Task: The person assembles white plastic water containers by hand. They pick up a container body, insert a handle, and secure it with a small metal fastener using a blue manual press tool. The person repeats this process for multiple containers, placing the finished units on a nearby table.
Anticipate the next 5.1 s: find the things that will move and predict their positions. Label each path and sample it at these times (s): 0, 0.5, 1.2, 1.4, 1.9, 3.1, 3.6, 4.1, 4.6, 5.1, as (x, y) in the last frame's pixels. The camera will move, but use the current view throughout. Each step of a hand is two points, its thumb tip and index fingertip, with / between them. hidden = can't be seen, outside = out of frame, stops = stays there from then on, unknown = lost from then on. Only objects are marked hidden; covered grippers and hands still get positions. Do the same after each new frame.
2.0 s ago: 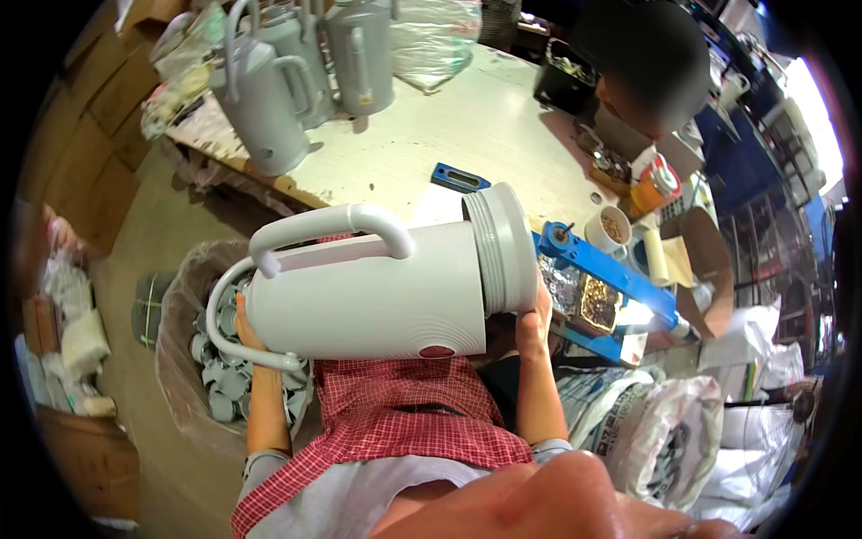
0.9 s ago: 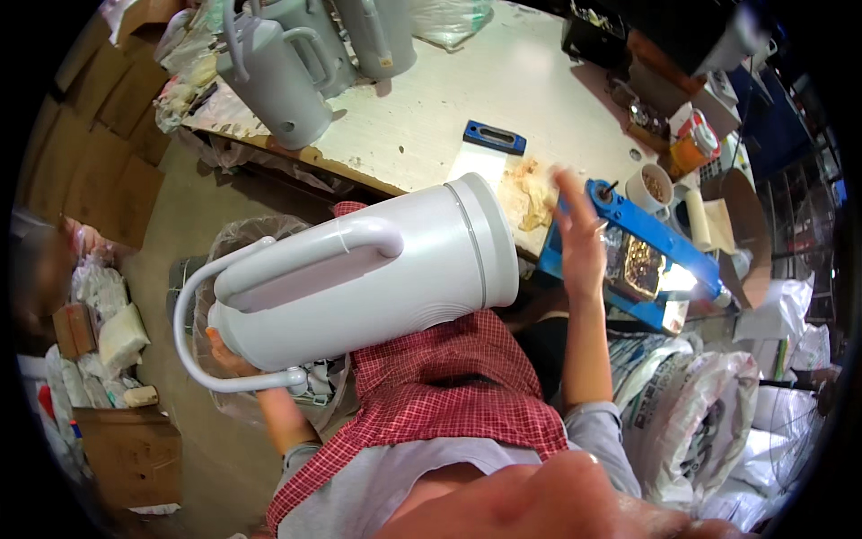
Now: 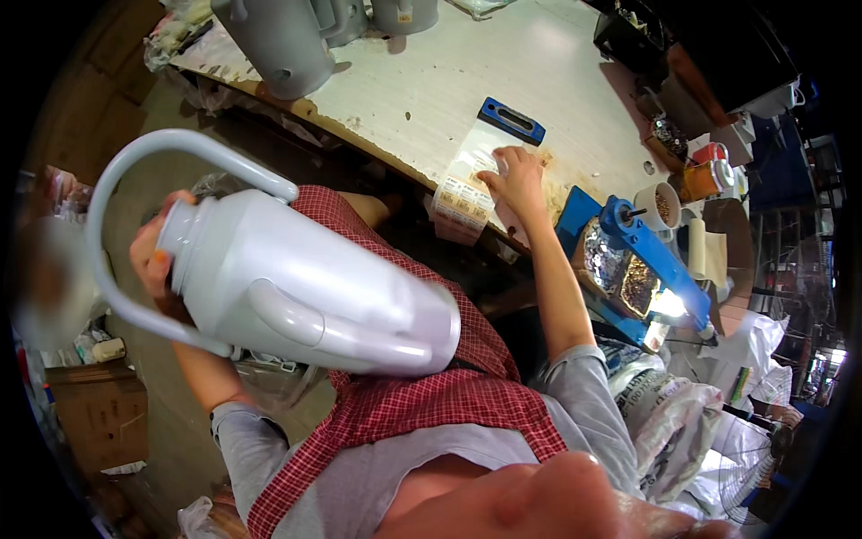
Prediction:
white plastic jug body with carry handle: (307, 287) (328, 281) (347, 278) (349, 278) (342, 295) outside (371, 1) stops
white plastic jug body with carry handle: hidden hidden hidden hidden (591, 19) (591, 19) (619, 48) (560, 191) (500, 303) (471, 284)
round white threaded base cap: (447, 327) (436, 350) (443, 361) (443, 360) (435, 380) hidden hidden hidden hidden hidden
small barcode sticker: hidden (453, 225) (424, 344) (424, 343) hidden hidden hidden hidden hidden (351, 63)
left hand: (160, 254)/(193, 242) (216, 212)/(234, 213) (238, 194)/(259, 191) (239, 193)/(260, 191) (243, 193)/(269, 190) (283, 68)/(264, 66) (390, 66)/(381, 48) (407, 41)/(447, 39) (462, 144)/(479, 164) (438, 166)/(435, 171)
right hand: (487, 166)/(496, 152) (471, 248)/(474, 236) (420, 339)/(401, 308) (420, 339)/(402, 308) (425, 355)/(414, 339) (324, 61)/(338, 39) (673, 7)/(695, 6) (620, 14)/outside (628, 275)/(632, 268) (625, 280)/(630, 276)

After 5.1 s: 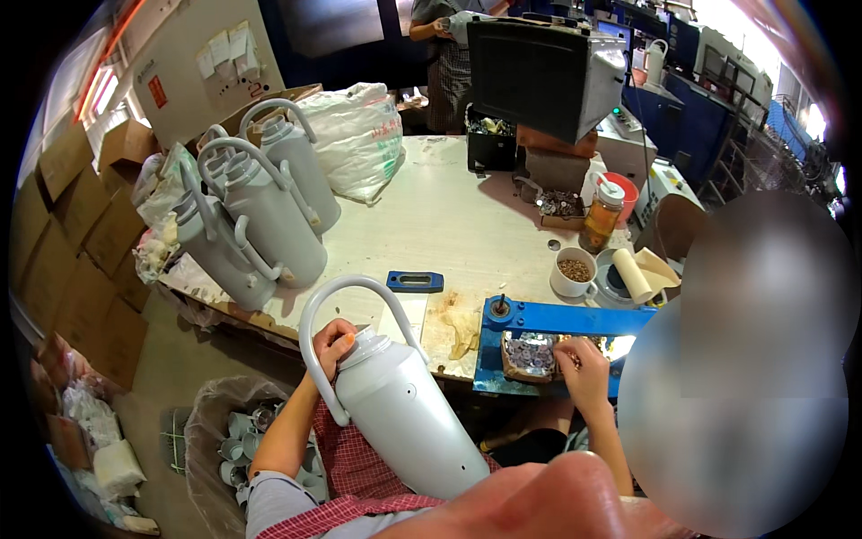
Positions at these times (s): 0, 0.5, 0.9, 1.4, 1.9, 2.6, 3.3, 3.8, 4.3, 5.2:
white plastic jug body with carry handle: (408, 418) (399, 415) (400, 412) (395, 413) (397, 414) (377, 417) (376, 376) (388, 338) (541, 331) (529, 318)
left hand: (351, 336)/(354, 341) (344, 342)/(343, 346) (343, 343)/(340, 345) (341, 348)/(338, 351) (341, 354)/(327, 358) (303, 362)/(302, 367) (253, 344)/(273, 345) (260, 328)/(282, 321) (430, 310)/(440, 329) (404, 304)/(418, 304)
right hand: (560, 354)/(563, 348) (573, 360)/(572, 353) (580, 354)/(580, 349) (514, 298)/(513, 291) (503, 298)/(513, 295) (537, 344)/(540, 343) (527, 296)/(523, 285) (518, 324)/(527, 297) (631, 365)/(633, 351) (612, 387)/(625, 372)

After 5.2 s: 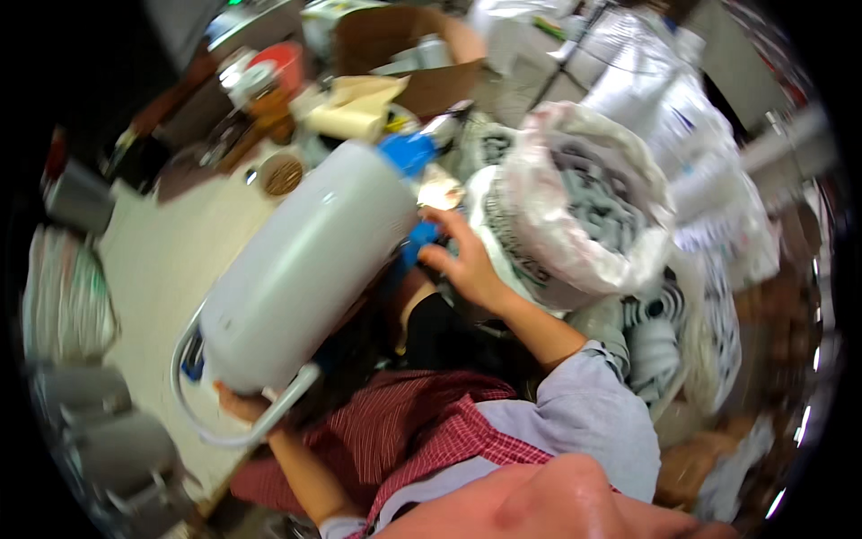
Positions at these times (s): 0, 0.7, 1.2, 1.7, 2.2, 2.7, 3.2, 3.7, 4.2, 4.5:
white plastic jug body with carry handle: (303, 267) (276, 283) (280, 278) (292, 276) (274, 304) (260, 319) (249, 342) (246, 342) (255, 337) (264, 326)
white plastic side handle: hidden hidden (596, 150) (556, 135) (225, 238) (216, 254) (221, 312) (225, 311) (221, 299) (199, 309)
left hand: (220, 385)/(227, 366) (198, 403)/(202, 379) (207, 390)/(220, 373) (218, 384)/(237, 372) (248, 379)/(248, 360) (252, 375)/(247, 357) (255, 372)/(248, 357) (260, 373)/(250, 361) (234, 374)/(251, 358) (222, 395)/(231, 374)
right hand: (436, 254)/(434, 228) (549, 167)/(547, 162) (608, 169)/(616, 147) (557, 149)/(565, 124) (313, 276)/(289, 285) (216, 275)/(198, 254) (239, 320)/(206, 319) (243, 320)/(209, 316) (236, 329)/(216, 302) (212, 324)/(179, 310)

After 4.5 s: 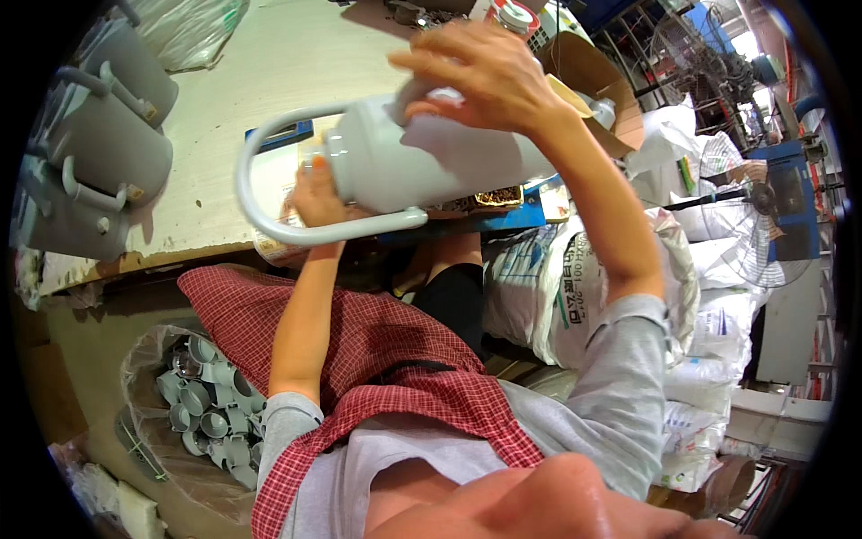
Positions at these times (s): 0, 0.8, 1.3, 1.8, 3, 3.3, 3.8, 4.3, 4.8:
white plastic jug body with carry handle: (434, 152) (278, 239) (275, 238) (273, 252) (292, 235) (291, 228) (300, 225) (345, 185) (333, 193)
white plastic side handle: (444, 84) (201, 181) (178, 187) (183, 197) (216, 182) (216, 177) (227, 173) (310, 146) (306, 131)
left hand: (306, 164)/(326, 161) (151, 341)/(166, 309) (156, 347)/(167, 314) (154, 356)/(165, 319) (166, 327)/(182, 301) (163, 327)/(180, 298) (160, 310)/(179, 279) (184, 243)/(205, 220) (175, 239)/(204, 231)
right hand: (431, 102)/(433, 66) (502, 189)/(503, 182) (410, 126)/(419, 125) (441, 182)/(439, 171) (474, 194)/(466, 185) (452, 133)/(447, 122) (439, 159)/(445, 136) (468, 187)/(479, 181) (443, 114)/(442, 62)

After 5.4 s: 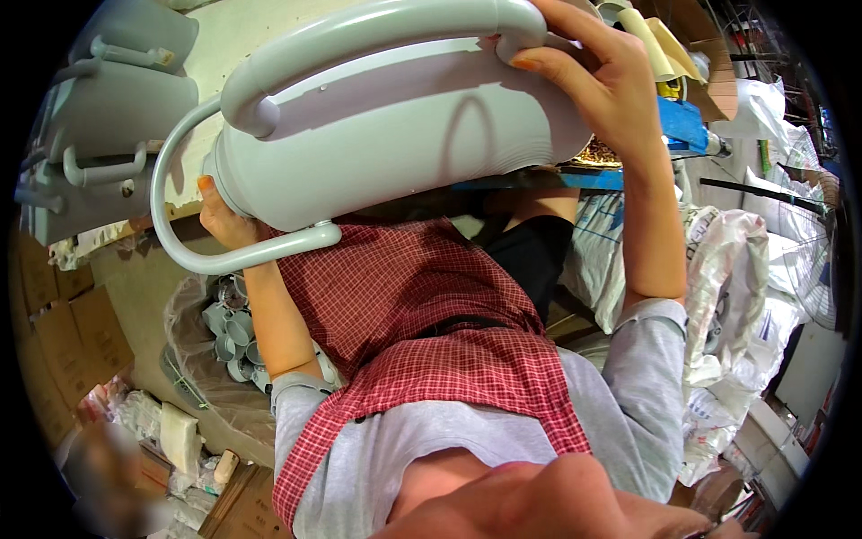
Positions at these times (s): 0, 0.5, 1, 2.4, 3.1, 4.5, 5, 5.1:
white plastic jug body with carry handle: (397, 132) (397, 132) (362, 161) (403, 279) (284, 310) (261, 327) (261, 343) (281, 327)
white plastic side handle: (377, 27) (377, 36) (381, 25) (345, 194) (184, 287) (177, 297) (334, 379) (338, 334)
round white threaded base cap: hidden hidden hidden (572, 255) (402, 176) (359, 172) (407, 330) (420, 321)
left hand: (195, 182)/(232, 170) (198, 190)/(240, 177) (192, 211)/(234, 195) (240, 254)/(265, 249) (217, 359)/(220, 331) (208, 427)/(207, 399) (152, 370)/(162, 339) (175, 336)/(185, 316)
right hand: (519, 59)/(515, 6) (527, 65)/(525, 14) (533, 48)/outside (594, 275)/(606, 236) (433, 290)/(389, 171) (392, 249)/(359, 194) (357, 107)/(356, 88) (360, 105)/(362, 88)

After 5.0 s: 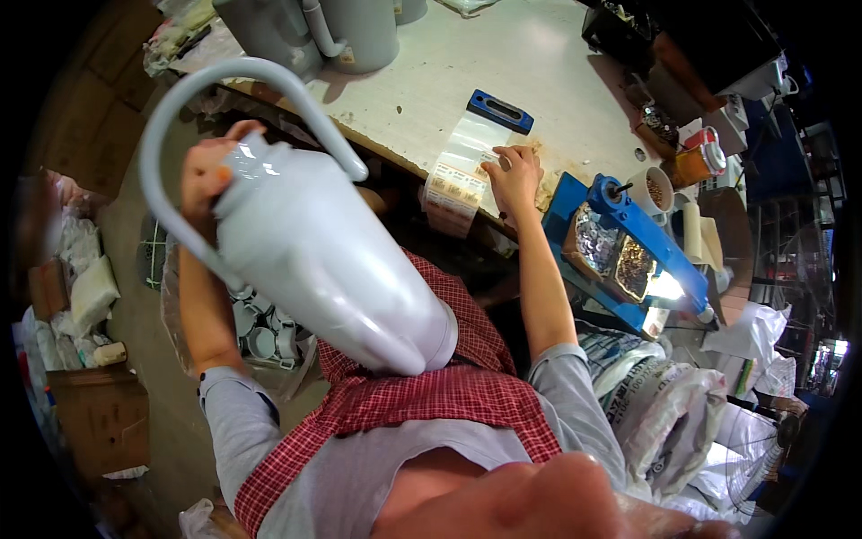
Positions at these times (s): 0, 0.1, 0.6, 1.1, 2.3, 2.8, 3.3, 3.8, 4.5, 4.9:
white plastic jug body with carry handle: (330, 256) (352, 260) (365, 264) (364, 265) (356, 251) outside outside outside stops
white plastic jug body with carry handle: hidden hidden hidden (573, 20) (573, 20) (573, 20) (573, 20) (565, 16) (441, 269) (467, 270)
white plastic side handle: (361, 334) (389, 302) (389, 236) (393, 231) (406, 221) outside outside outside stops
round white threaded base cap: (443, 337) (451, 339) (452, 351) (448, 355) (433, 353) (458, 60) (429, 30) stops
small barcode sticker: hidden (493, 157) (486, 179) (441, 331) hidden (467, 48) (440, 29) (418, 15) stops
left hand: (227, 177)/(246, 174) (270, 181)/(275, 182) (275, 152)/(294, 162) (274, 155)/(295, 165) (291, 128)/(292, 143) (371, 199)/(369, 191) (376, 183)/(376, 182) (372, 167)/(376, 168) (401, 140)/(404, 171) (465, 143)/(442, 169)
right hand: (489, 165)/(498, 153) (491, 166)/(501, 156) (486, 178)/(485, 174) (441, 325)/(431, 285) (413, 259)/(405, 239) outside/(485, 2) (409, 6)/outside outside (620, 266)/(627, 255) (618, 245)/(626, 234)

